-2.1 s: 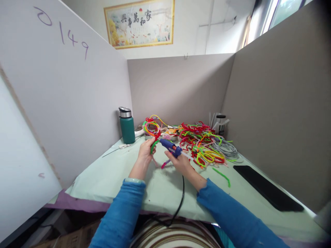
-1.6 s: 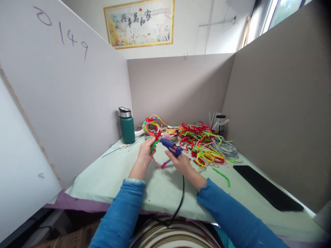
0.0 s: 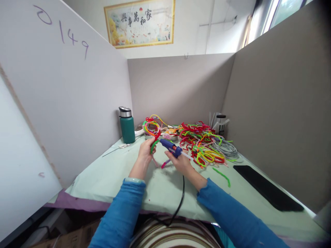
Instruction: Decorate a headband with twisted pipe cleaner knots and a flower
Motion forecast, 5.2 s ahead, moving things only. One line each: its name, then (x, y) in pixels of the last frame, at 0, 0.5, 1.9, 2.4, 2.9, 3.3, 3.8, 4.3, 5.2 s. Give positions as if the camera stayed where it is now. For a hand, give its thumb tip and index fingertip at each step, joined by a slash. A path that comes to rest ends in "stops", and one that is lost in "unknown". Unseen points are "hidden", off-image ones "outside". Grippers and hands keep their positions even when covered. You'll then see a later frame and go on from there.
blue hot glue gun: (171, 147) (172, 147) (172, 147) (171, 147) (172, 147) (171, 147) (172, 146) (172, 146) (174, 160)
right hand: (166, 152)/(171, 158) (166, 152)/(171, 157) (167, 151)/(172, 157) (166, 152)/(171, 158) (166, 152)/(171, 157) (167, 152)/(170, 157) (167, 151)/(170, 155) (168, 150)/(172, 156) (170, 153)/(173, 146)

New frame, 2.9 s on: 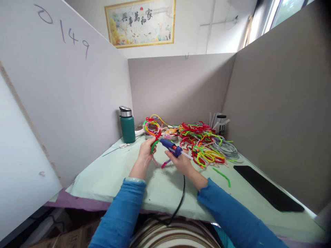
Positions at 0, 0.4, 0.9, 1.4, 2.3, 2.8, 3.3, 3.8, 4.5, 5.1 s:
multicolored pipe cleaner headband with red knot: (157, 142) (157, 142) (158, 141) (158, 141) (160, 139) (163, 142) stops
blue hot glue gun: (172, 147) (171, 147) (173, 146) (172, 146) (175, 160) stops
left hand: (157, 137)/(155, 140) (157, 137)/(155, 140) (157, 136)/(156, 140) (157, 137)/(155, 140) (154, 135)/(151, 140) (159, 136)/(158, 139) (160, 137)/(159, 139) (161, 139)/(160, 141) (162, 142)/(160, 142) (164, 141)/(163, 143)
right hand: (166, 151)/(172, 157) (167, 152)/(170, 156) (167, 151)/(170, 155) (168, 150)/(172, 156) (170, 153)/(173, 146) (167, 145)/(168, 143) stops

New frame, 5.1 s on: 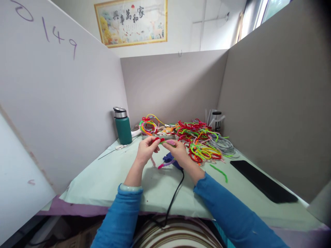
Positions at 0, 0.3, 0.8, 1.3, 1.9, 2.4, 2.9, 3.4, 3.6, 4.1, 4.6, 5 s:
left hand: (161, 140)/(160, 142) (161, 140)/(160, 143) (161, 140)/(161, 144) (161, 141)/(160, 143) (148, 135)/(150, 141) unknown

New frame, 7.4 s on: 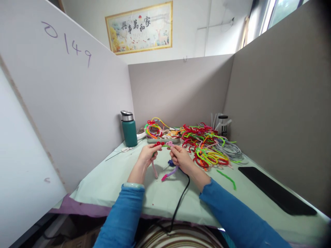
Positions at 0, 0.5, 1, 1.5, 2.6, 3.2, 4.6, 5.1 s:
multicolored pipe cleaner headband with red knot: (164, 145) (165, 144) (165, 145) (163, 142) (166, 135) (166, 136) (163, 137) (163, 138)
left hand: (163, 146)/(161, 147) (162, 146)/(160, 145) (161, 145)/(160, 145) (160, 143)/(157, 145) (157, 140)/(156, 142) (154, 143)/(150, 140) (172, 153)/(174, 155) (171, 154)/(172, 158)
right hand: (170, 147)/(171, 150) (172, 146)/(171, 149) (171, 146)/(171, 148) (173, 145)/(170, 148) (177, 143)/(174, 144) (174, 145)/(172, 145) (172, 150)/(171, 152) (172, 149)/(171, 151)

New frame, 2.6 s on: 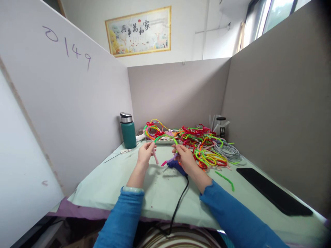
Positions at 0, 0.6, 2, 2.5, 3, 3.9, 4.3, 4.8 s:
multicolored pipe cleaner headband with red knot: (164, 137) (165, 138) (162, 139) (162, 140) (158, 139) (155, 140) (154, 140) (151, 142)
orange pipe cleaner: hidden hidden hidden hidden hidden (202, 146) (204, 143) (205, 135)
left hand: (156, 142)/(155, 144) (153, 145)/(149, 141) (171, 155)/(172, 157) (170, 155)/(171, 160) (166, 154)/(166, 157) (163, 155)/(163, 159) (162, 155)/(162, 159) (159, 156)/(158, 160)
right hand: (176, 145)/(173, 146) (173, 146)/(170, 147) (171, 151)/(170, 153) (171, 151)/(170, 153) (177, 148)/(175, 149) (196, 152)/(198, 153) (202, 147)/(201, 146) (211, 136)/(211, 130)

